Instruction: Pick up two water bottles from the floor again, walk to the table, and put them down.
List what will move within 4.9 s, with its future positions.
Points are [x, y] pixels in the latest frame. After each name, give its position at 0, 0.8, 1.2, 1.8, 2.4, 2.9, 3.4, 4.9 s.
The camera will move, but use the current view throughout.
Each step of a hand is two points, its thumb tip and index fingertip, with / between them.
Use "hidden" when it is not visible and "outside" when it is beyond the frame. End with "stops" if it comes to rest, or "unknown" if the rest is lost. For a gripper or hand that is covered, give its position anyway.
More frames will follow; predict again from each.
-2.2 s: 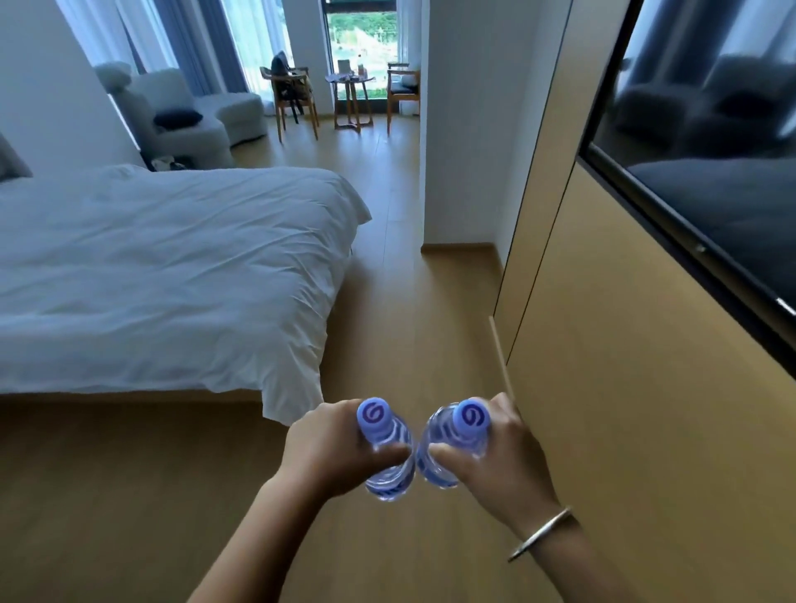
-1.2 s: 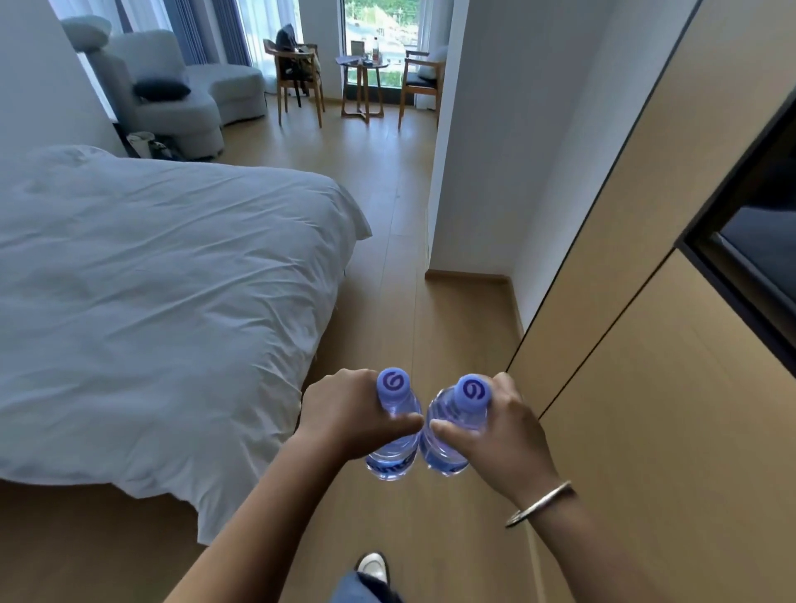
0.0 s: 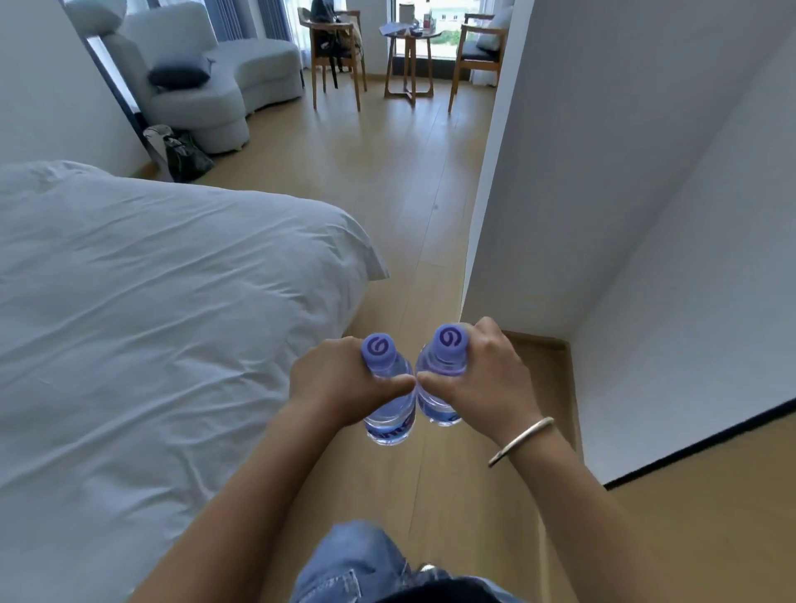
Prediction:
clear water bottle with purple cap: [388, 392] [360, 168] [363, 141] [400, 73] [409, 52] [411, 35] [439, 26] [543, 9]
clear water bottle with purple cap: [443, 375] [405, 173] [404, 139] [427, 86] [429, 60] [431, 42] [455, 32] [551, 11]
left hand: [416, 373]/[371, 374] [378, 164]/[359, 169] [378, 139]/[361, 143] [408, 78]/[392, 76] [416, 57]/[404, 55] [418, 41]/[407, 39] [444, 32]/[435, 30] [547, 17]/[543, 13]
right hand: [412, 370]/[438, 346] [387, 162]/[402, 155] [391, 130]/[404, 122] [418, 80]/[427, 74] [423, 58]/[431, 49] [428, 40]/[436, 32] [452, 30]/[460, 24] [551, 11]/[554, 5]

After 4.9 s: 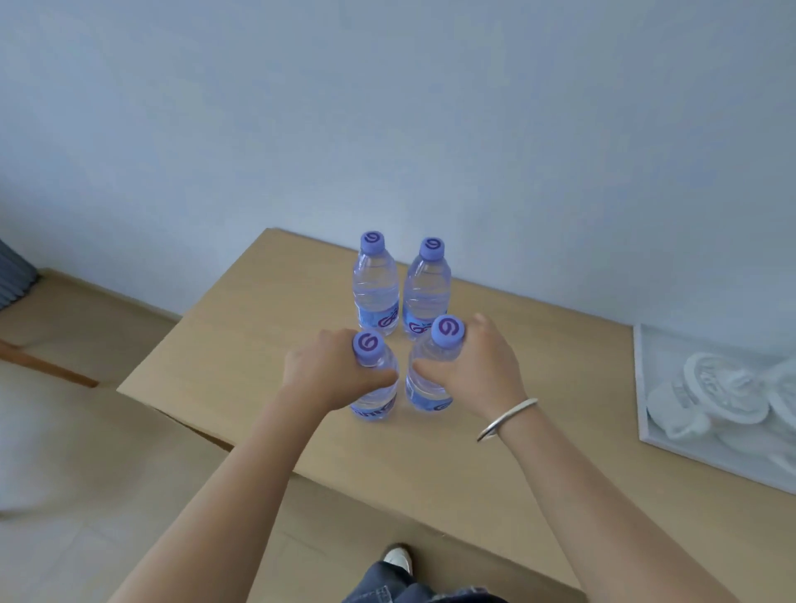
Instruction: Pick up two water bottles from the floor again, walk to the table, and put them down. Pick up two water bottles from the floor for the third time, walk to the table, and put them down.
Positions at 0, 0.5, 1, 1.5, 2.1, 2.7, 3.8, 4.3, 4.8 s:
left hand: [391, 367]/[356, 367] [394, 378]/[352, 393] [577, 481]/[546, 452] outside unknown
right hand: [413, 354]/[447, 350] [398, 354]/[425, 332] [666, 494]/[678, 472] outside unknown

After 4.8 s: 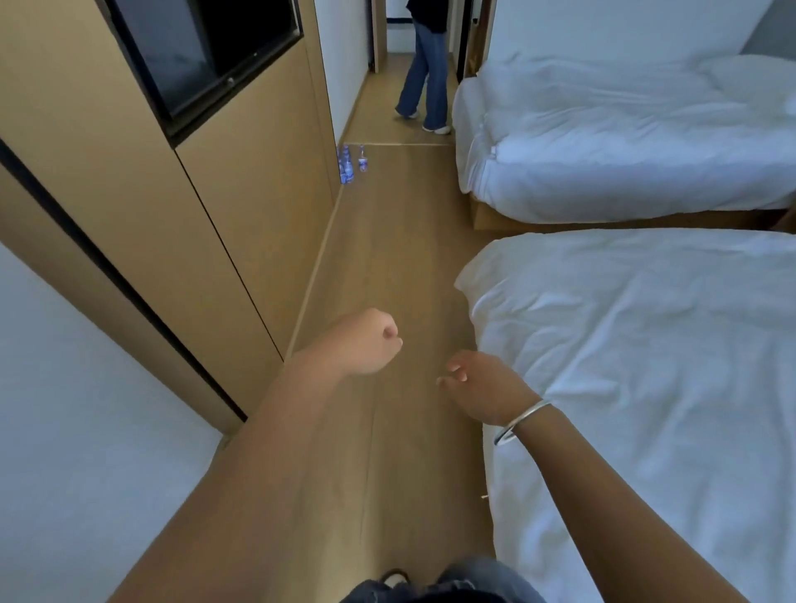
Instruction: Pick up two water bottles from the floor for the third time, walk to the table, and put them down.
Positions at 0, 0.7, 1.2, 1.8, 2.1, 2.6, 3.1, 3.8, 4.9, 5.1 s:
left hand: [398, 337]/[396, 339] [433, 193]/[431, 200] [435, 168]/[431, 175] [399, 110]/[397, 116] [389, 108]/[387, 114] [396, 86]/[394, 93] [383, 76]/[381, 82] [362, 69]/[361, 72] [357, 95]/[357, 99] [351, 114]/[351, 117]
right hand: [445, 374]/[449, 373] [464, 206]/[465, 208] [458, 174]/[457, 179] [417, 111]/[419, 115] [411, 106]/[413, 111] [416, 80]/[416, 85] [401, 74]/[402, 79] [380, 68]/[382, 73] [372, 90]/[374, 94] [368, 108]/[370, 111]

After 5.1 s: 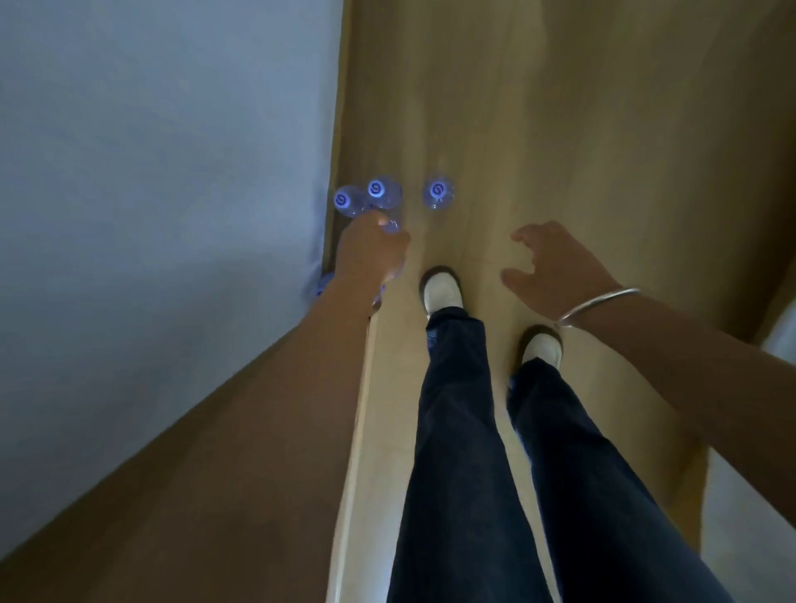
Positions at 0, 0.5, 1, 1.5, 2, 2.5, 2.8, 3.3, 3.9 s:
clear water bottle with purple cap: [383, 193] [383, 193] [388, 183] [394, 192] [465, 231] [604, 402] outside outside outside
clear water bottle with purple cap: [438, 191] [438, 191] [439, 192] [452, 201] [526, 229] [762, 484] outside outside outside
left hand: [397, 229]/[398, 233] [386, 212]/[370, 200] [412, 181]/[383, 181] [410, 193]/[393, 183] [489, 240]/[467, 209] [625, 441]/[631, 361] outside outside outside
right hand: [498, 264]/[511, 236] [450, 223]/[468, 187] [431, 213]/[445, 169] [439, 204]/[452, 200] [507, 227]/[520, 226] [787, 498]/outside outside outside outside

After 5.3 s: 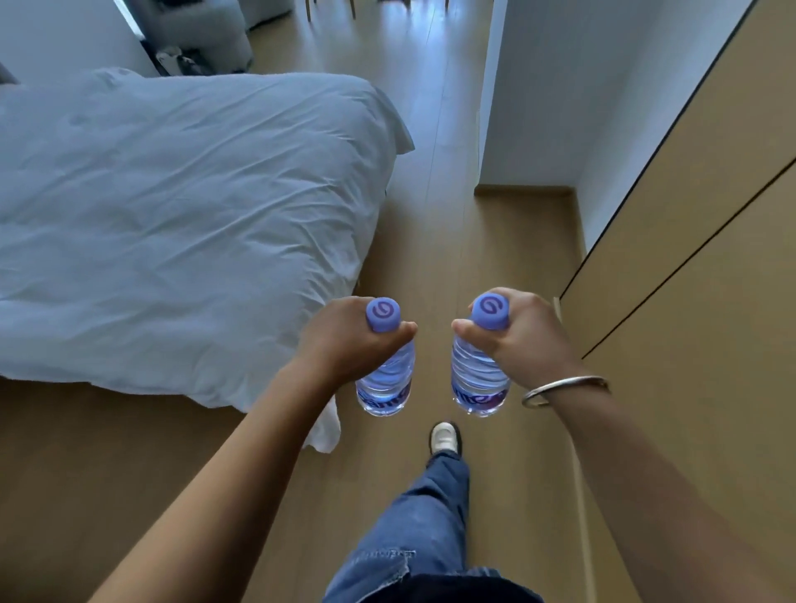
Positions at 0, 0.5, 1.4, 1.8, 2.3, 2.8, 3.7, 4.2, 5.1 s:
clear water bottle with purple cap: [386, 358] [474, 185] [503, 71] [469, 30] outside outside outside outside outside
clear water bottle with purple cap: [483, 356] [553, 161] [557, 41] [511, 3] outside outside outside outside outside
left hand: [412, 318]/[379, 336] [510, 125]/[483, 146] [531, 12]/[511, 31] outside outside outside outside outside outside
right hand: [452, 317]/[477, 323] [534, 120]/[550, 129] [543, 7]/[553, 17] outside outside outside outside outside outside

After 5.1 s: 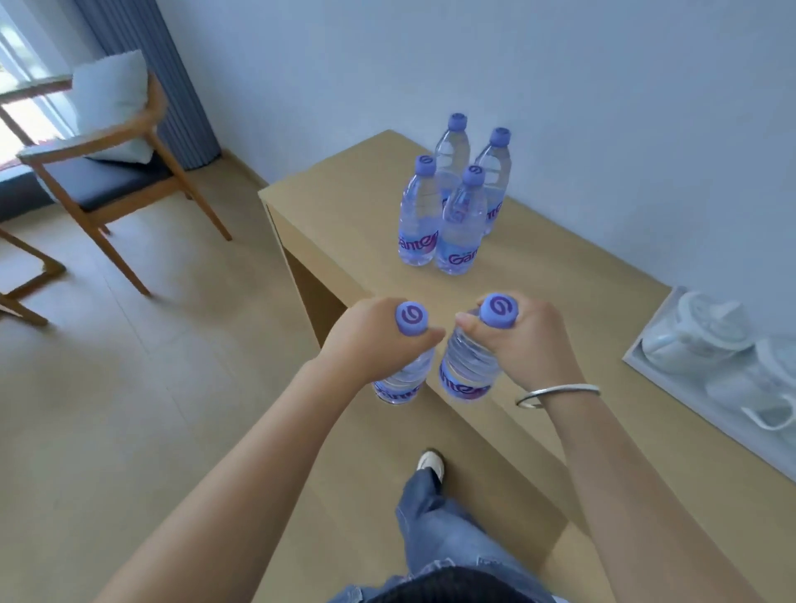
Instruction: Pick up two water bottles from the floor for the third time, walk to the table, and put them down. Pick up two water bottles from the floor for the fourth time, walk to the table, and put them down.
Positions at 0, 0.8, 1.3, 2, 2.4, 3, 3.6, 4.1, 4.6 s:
clear water bottle with purple cap: [404, 354] [517, 249] [523, 245] [522, 246] [522, 246] hidden hidden hidden hidden
clear water bottle with purple cap: [479, 349] [567, 238] [573, 243] [574, 244] [574, 244] hidden hidden hidden hidden
left hand: [439, 324]/[399, 335] [559, 211]/[525, 203] [565, 208]/[529, 202] [550, 366]/[569, 337] outside outside unknown
right hand: [456, 312]/[482, 320] [560, 198]/[576, 215] [568, 201]/[600, 203] [577, 385]/[598, 406] outside unknown

